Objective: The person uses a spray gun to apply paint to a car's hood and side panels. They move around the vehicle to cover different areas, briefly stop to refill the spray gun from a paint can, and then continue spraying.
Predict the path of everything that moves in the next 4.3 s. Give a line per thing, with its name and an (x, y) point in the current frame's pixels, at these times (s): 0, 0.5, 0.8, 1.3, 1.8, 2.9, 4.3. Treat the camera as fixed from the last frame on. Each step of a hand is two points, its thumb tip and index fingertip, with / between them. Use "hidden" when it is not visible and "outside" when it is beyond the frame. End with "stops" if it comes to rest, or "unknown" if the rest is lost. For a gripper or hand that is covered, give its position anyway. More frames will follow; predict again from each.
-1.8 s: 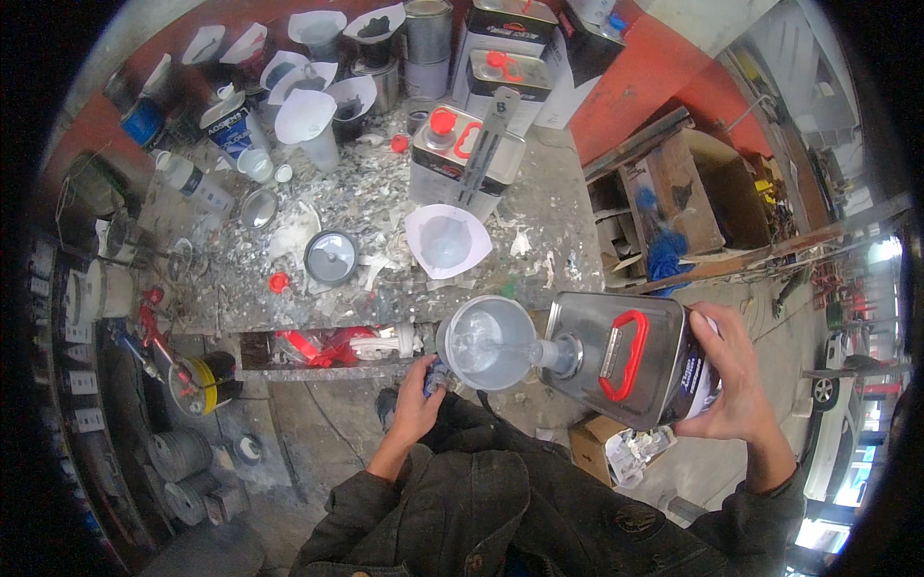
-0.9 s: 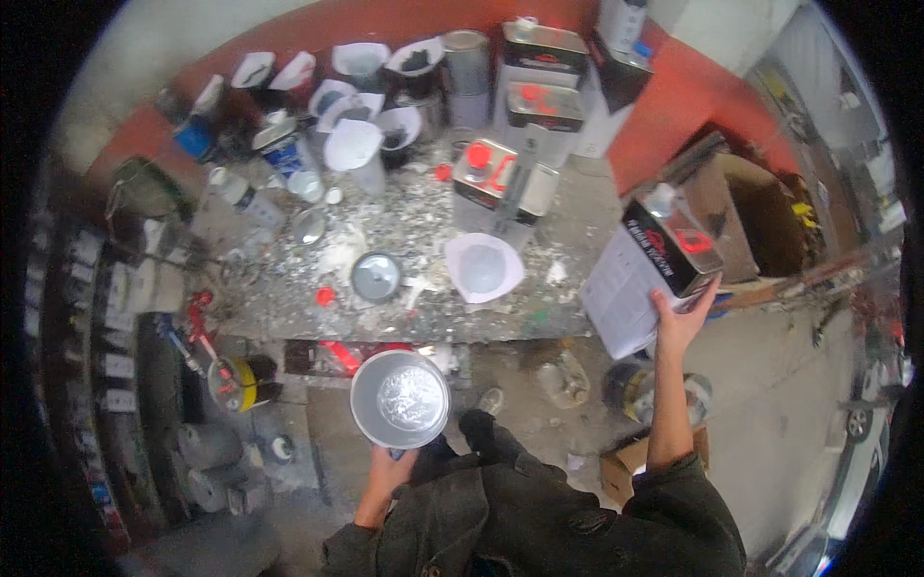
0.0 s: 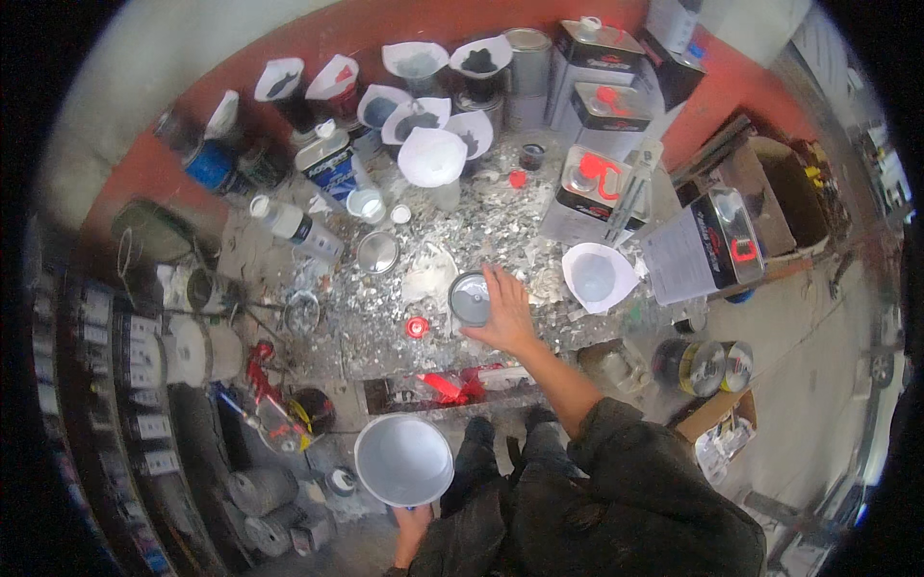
blue spray gun with gray cup: (404, 466) (458, 402) (635, 456) (679, 566) outside outside hidden
round gray cup lid: (474, 299) (631, 421) (733, 529) outside outside outside hidden
left hand: (426, 487)/(417, 479) (451, 437)/(444, 420) (604, 465)/(610, 450) (669, 562)/(677, 556) outside outside outside
right hand: (471, 328)/(490, 270) (606, 457)/(654, 382) (696, 550)/(760, 508) outside outside outside outside

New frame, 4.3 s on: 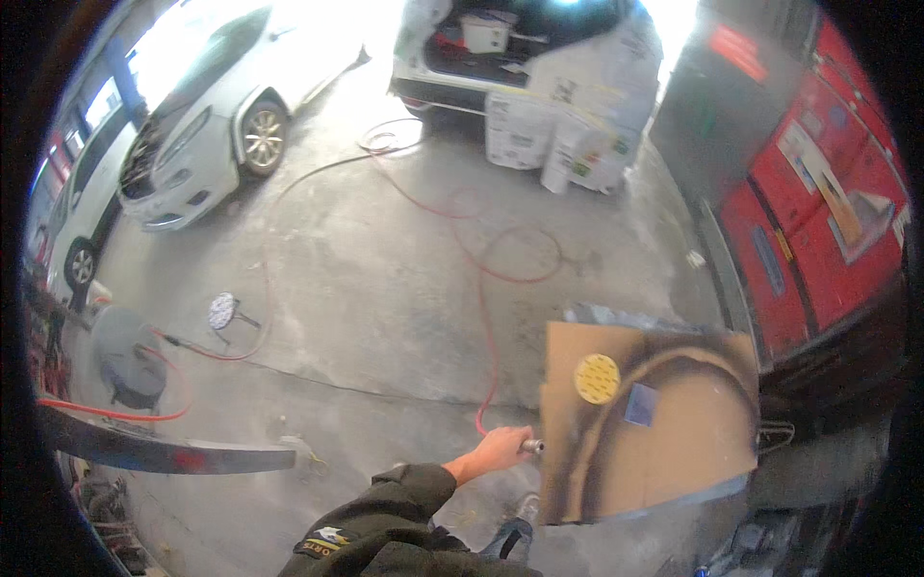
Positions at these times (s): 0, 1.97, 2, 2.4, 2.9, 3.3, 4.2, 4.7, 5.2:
blue spray gun with gray cup: hidden (305, 69) (304, 65) (309, 24) (306, 3) outside outside outside outside
round gray cup lid: hidden (325, 26) (323, 22) hidden hidden hidden outside outside outside
red air hose: (484, 411) (250, 151) (256, 145) (270, 107) (286, 73) (298, 55) (343, 28) (359, 32) (373, 63)
left hand: (526, 453)/(524, 442) (264, 118)/(266, 120) (268, 113)/(271, 114) (291, 67)/(294, 67) (304, 48)/(304, 45) (313, 35)/(315, 34) (353, 8)/(358, 9) (364, 20)/(367, 23) (372, 53)/(368, 54)
right hand: outside/(689, 576) (300, 82)/(300, 84) (301, 75)/(301, 77) (310, 21)/(306, 22) (307, 6)/(305, 4) outside outside outside (395, 1)/(399, 2)

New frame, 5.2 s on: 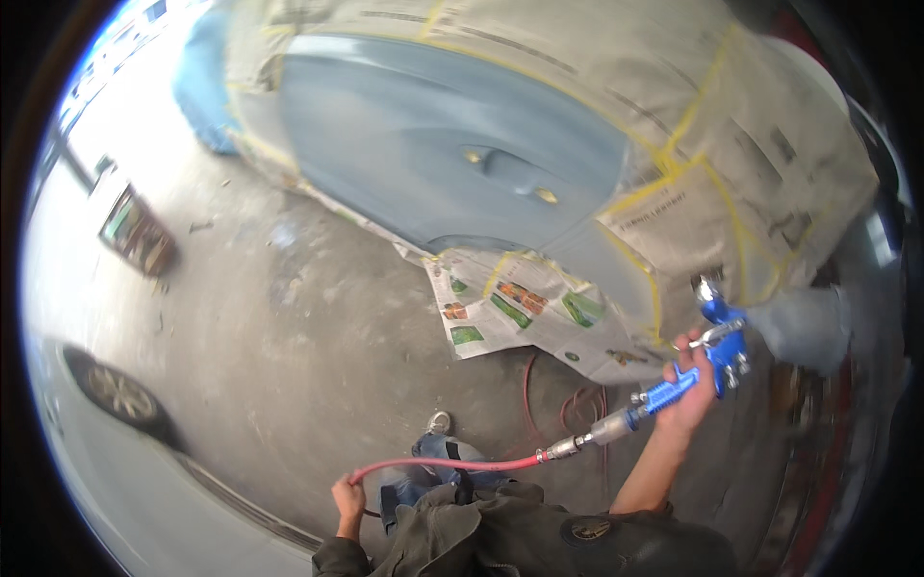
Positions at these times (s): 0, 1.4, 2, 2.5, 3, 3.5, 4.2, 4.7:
blue spray gun with gray cup: (725, 339) (459, 428) (365, 334) (294, 210) (335, 97) (369, 132) (246, 151) (267, 204)
round gray cup lid: (837, 330) (697, 482) (553, 297) (377, 109) (398, 32) (409, 25) (251, 59) (297, 148)
red air hose: (440, 463) (238, 384) (204, 356) (185, 300) (252, 281) (243, 293) (218, 297) (235, 300)
left hand: (362, 472)/(354, 483) (386, 465)/(406, 466) (324, 404)/(348, 405) (275, 307)/(298, 306) (250, 284)/(250, 288) (208, 262)/(202, 265) (194, 279)/(188, 286) (201, 277)/(197, 281)
right hand: (701, 349)/(705, 329) (416, 434)/(433, 395) (332, 336)/(357, 309) (279, 220)/(282, 216) (322, 102)/(330, 101) (361, 133)/(377, 134) (237, 155)/(244, 164) (258, 205)/(268, 205)

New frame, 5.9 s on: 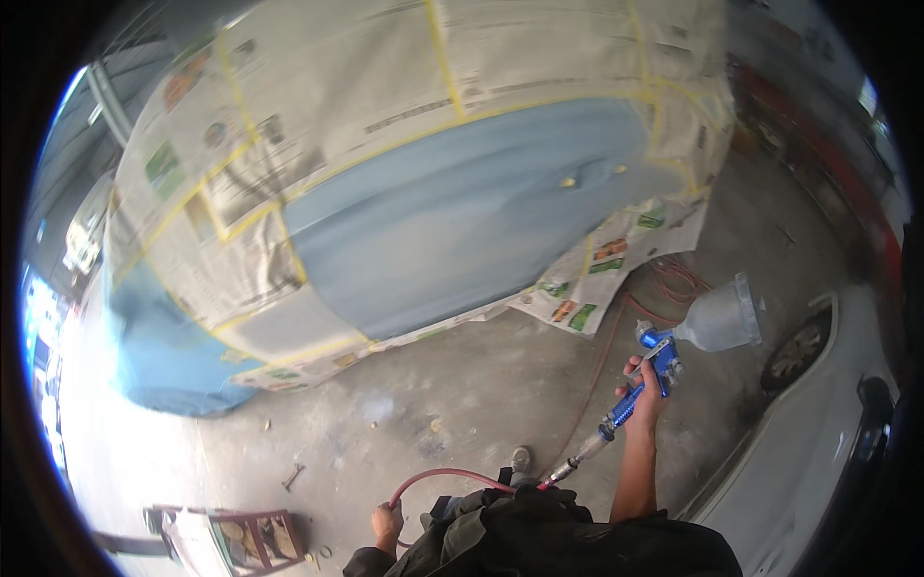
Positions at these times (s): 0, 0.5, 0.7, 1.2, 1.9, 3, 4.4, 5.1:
blue spray gun with gray cup: (661, 355) (626, 342) (612, 343) (605, 343) (585, 372) (570, 343) (591, 331) (624, 306)
round gray cup lid: (746, 309) (684, 253) (659, 251) (653, 254) (623, 291) (651, 276) (637, 267) (666, 254)
red air hose: (448, 472) (478, 538) (489, 547) (488, 537) (494, 508) (452, 442) (499, 431) (538, 412)
left hand: (399, 502)/(396, 510) outside outside outside (451, 546)/(448, 555) (412, 494)/(419, 509) (455, 465)/(450, 472) (498, 446)/(492, 446)
right hand: (646, 362)/(640, 358) (612, 358)/(604, 357) (604, 359)/(594, 360) (595, 356)/(587, 358) (583, 386)/(571, 384) (559, 362)/(550, 356) (584, 345)/(575, 341) (614, 315)/(613, 318)

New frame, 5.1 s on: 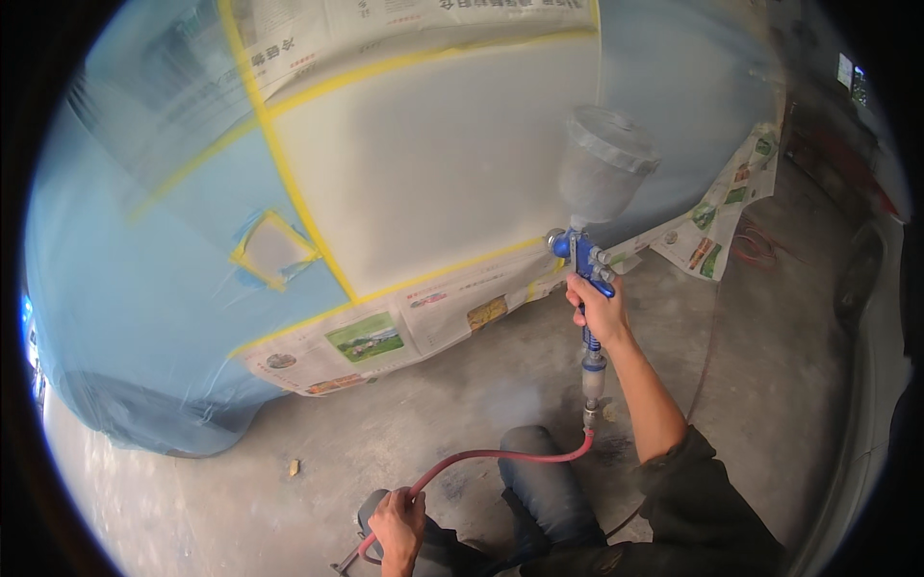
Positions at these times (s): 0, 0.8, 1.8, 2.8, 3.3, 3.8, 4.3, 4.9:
blue spray gun with gray cup: (583, 255) (525, 246) (638, 190) (565, 149) (643, 128) (479, 105) (581, 57) (692, 67)
round gray cup lid: (614, 138) (548, 103) (664, 69) outside outside outside outside outside
red air hose: (494, 454) (459, 464) (519, 430) (507, 441) (524, 428) (487, 447) (533, 419) (565, 399)
left hand: (419, 499)/(408, 496) (372, 513)/(367, 514) (424, 498)/(415, 492) (402, 508)/(395, 508) (415, 507)/(405, 499) (379, 520)/(370, 513) (415, 511)/(404, 500) (438, 502)/(426, 493)
right hand: (569, 275)/(572, 281) (513, 276)/(518, 285) (622, 210)/(621, 205) (559, 180)/(573, 193) (630, 150)/(635, 162) (481, 144)/(499, 159) (577, 91)/(592, 109) (682, 91)/(677, 94)

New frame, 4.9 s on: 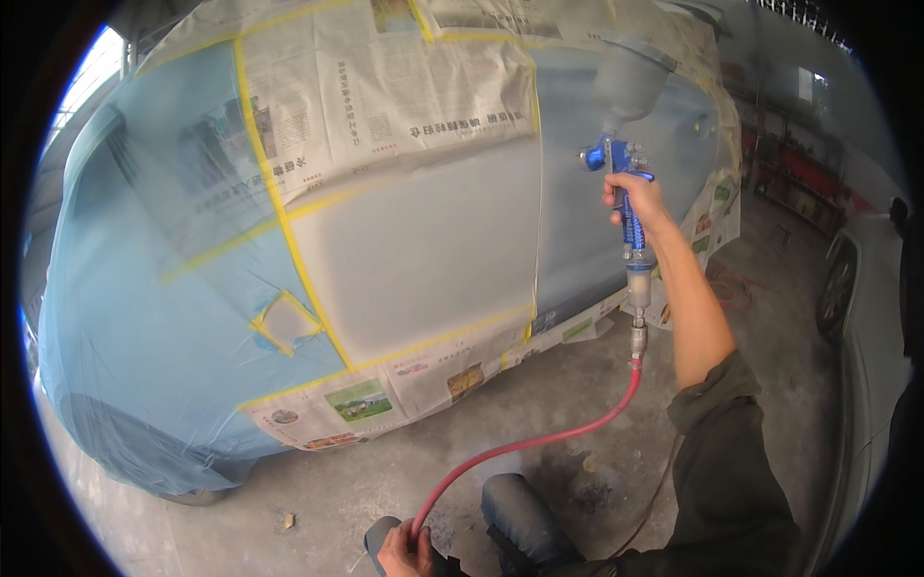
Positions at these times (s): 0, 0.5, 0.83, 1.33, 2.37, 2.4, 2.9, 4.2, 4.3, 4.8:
blue spray gun with gray cup: (618, 159) (621, 301) (600, 403) (756, 273) (791, 202) (784, 206) (647, 310) (669, 288) (676, 283) (681, 277)
round gray cup lid: (640, 52) (696, 211) (673, 323) (767, 156) (789, 150) (783, 153) (675, 261) (683, 242) (691, 238) (700, 234)
red air hose: (527, 443) (449, 500) (439, 555) outside (754, 430) (751, 427) (624, 405) (654, 373) (658, 367) (657, 364)
left hand: (423, 530)/(414, 524) (341, 539)/(335, 540) (333, 544)/(329, 542) outside (700, 481)/(695, 506) (696, 479)/(692, 503) (612, 444)/(613, 451) (642, 411)/(639, 406) (644, 407)/(641, 401) (644, 402)/(639, 398)
right hand: (609, 181)/(606, 185) (606, 323)/(599, 305) (588, 416)/(579, 408) (752, 273)/(729, 283) (796, 210)/(789, 219) (788, 214)/(781, 222) (647, 326)/(641, 324) (664, 298)/(666, 303) (672, 293)/(673, 297) (676, 286)/(676, 290)

